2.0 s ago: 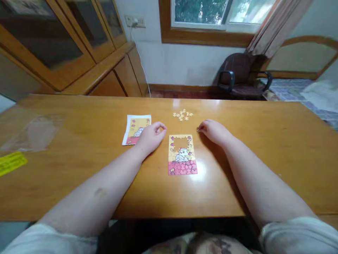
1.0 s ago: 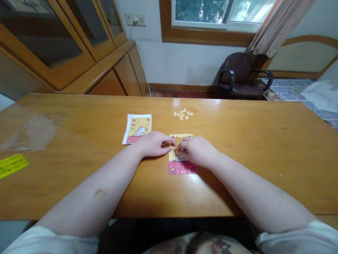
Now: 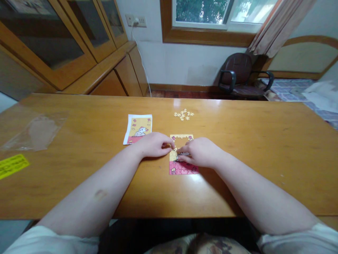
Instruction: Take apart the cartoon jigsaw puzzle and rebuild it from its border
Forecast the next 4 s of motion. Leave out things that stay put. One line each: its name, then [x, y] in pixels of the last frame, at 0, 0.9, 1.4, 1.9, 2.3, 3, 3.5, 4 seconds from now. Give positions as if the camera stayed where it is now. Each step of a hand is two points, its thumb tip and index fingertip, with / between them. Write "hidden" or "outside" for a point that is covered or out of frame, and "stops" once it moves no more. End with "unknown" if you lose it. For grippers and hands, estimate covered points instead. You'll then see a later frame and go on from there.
pile of loose yellow jigsaw pieces: [184, 114] [184, 114] [184, 114] [184, 114] [184, 117] [192, 125] [193, 126] [196, 125]
right hand: [180, 158]/[180, 155] [182, 155]/[183, 155] [180, 145]/[182, 147] [189, 120]/[189, 114] [177, 124]/[175, 114] [199, 126]/[192, 119] [186, 112]/[185, 109] unknown

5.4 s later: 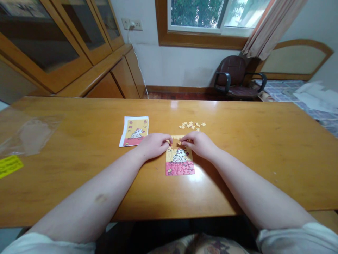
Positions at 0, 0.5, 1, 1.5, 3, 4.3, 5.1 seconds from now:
yellow jigsaw piece: hidden hidden hidden hidden [192, 128] [185, 140] [182, 146]
left hand: [167, 143]/[172, 145] [174, 150]/[174, 146] [173, 152]/[178, 152] [173, 151]/[178, 151] [172, 148]/[177, 148] [174, 151]/[179, 151] [175, 155]/[181, 153]
right hand: [183, 143]/[179, 144] [178, 147]/[177, 147] [187, 150]/[183, 151] [185, 153]/[180, 152] [192, 131]/[190, 131] [186, 145]/[185, 141] [184, 146]/[180, 142]

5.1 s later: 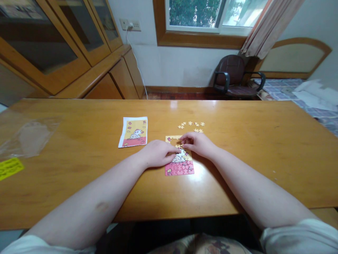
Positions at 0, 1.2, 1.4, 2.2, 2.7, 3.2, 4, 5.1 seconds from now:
yellow jigsaw piece: [190, 123] [190, 123] [190, 123] [190, 123] [190, 123] [190, 123] [190, 127] [187, 132]
left hand: [174, 155]/[181, 153] [175, 152]/[180, 150] [174, 151]/[181, 148] [163, 135]/[167, 134] stops
right hand: [184, 146]/[180, 142] [186, 148]/[184, 150] [188, 142]/[186, 144] [197, 131]/[193, 131] [195, 131]/[194, 130] [199, 125]/[197, 124] [193, 127]/[189, 129] [188, 131]/[190, 128]

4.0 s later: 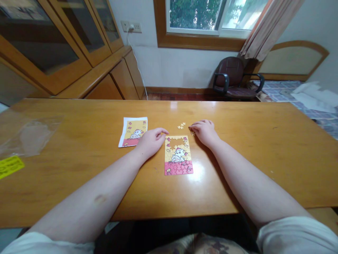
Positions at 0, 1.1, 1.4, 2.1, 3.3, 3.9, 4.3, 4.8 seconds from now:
yellow jigsaw piece: [190, 128] [187, 132] [174, 138] [170, 140] [170, 142] hidden hidden hidden
right hand: [193, 128]/[189, 129] [188, 131]/[189, 129] [173, 141]/[176, 137] [170, 144]/[172, 141] [174, 145]/[172, 145] [197, 127]/[194, 126] [195, 135]/[192, 134] [195, 134]/[194, 135]

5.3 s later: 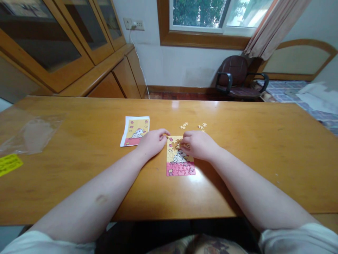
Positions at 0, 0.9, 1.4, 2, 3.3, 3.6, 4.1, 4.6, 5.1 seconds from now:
yellow jigsaw piece: [201, 127] [201, 127] [201, 127] [199, 127] [174, 153] [174, 146] [175, 142] [176, 142] hidden
left hand: [164, 137]/[169, 136] [167, 144]/[172, 147] [167, 147]/[173, 149] [166, 140]/[171, 142] [168, 139]/[169, 138] [169, 140]/[169, 139] [167, 140]/[170, 140] [167, 144]/[170, 146] [168, 142]/[172, 143]
right hand: [182, 146]/[183, 146] [178, 153]/[178, 153] [177, 152]/[176, 153] [200, 127]/[200, 129] [170, 175]/[175, 155] [169, 165]/[176, 147] [171, 157]/[176, 144] [173, 149]/[179, 144] [187, 132]/[185, 128]

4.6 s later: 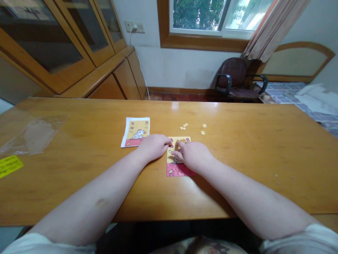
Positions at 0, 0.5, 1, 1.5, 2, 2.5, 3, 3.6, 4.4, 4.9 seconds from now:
yellow jigsaw piece: [183, 128] [184, 128] [188, 131] [188, 131] [186, 136] [178, 141] [178, 142] [179, 142] [179, 142] hidden
left hand: [168, 145]/[170, 146] [168, 143]/[172, 143] [168, 143]/[172, 143] [167, 143]/[172, 143] [168, 143]/[172, 143] [168, 143]/[173, 144] [168, 143]/[175, 140] stops
right hand: [174, 150]/[179, 145] [187, 133]/[185, 128] [191, 131]/[190, 132] [190, 131]/[189, 132] [187, 137]/[183, 131] [182, 140]/[176, 139] [181, 140]/[179, 142] [183, 138]/[181, 140] [181, 142]/[183, 145] [195, 129]/[192, 123]

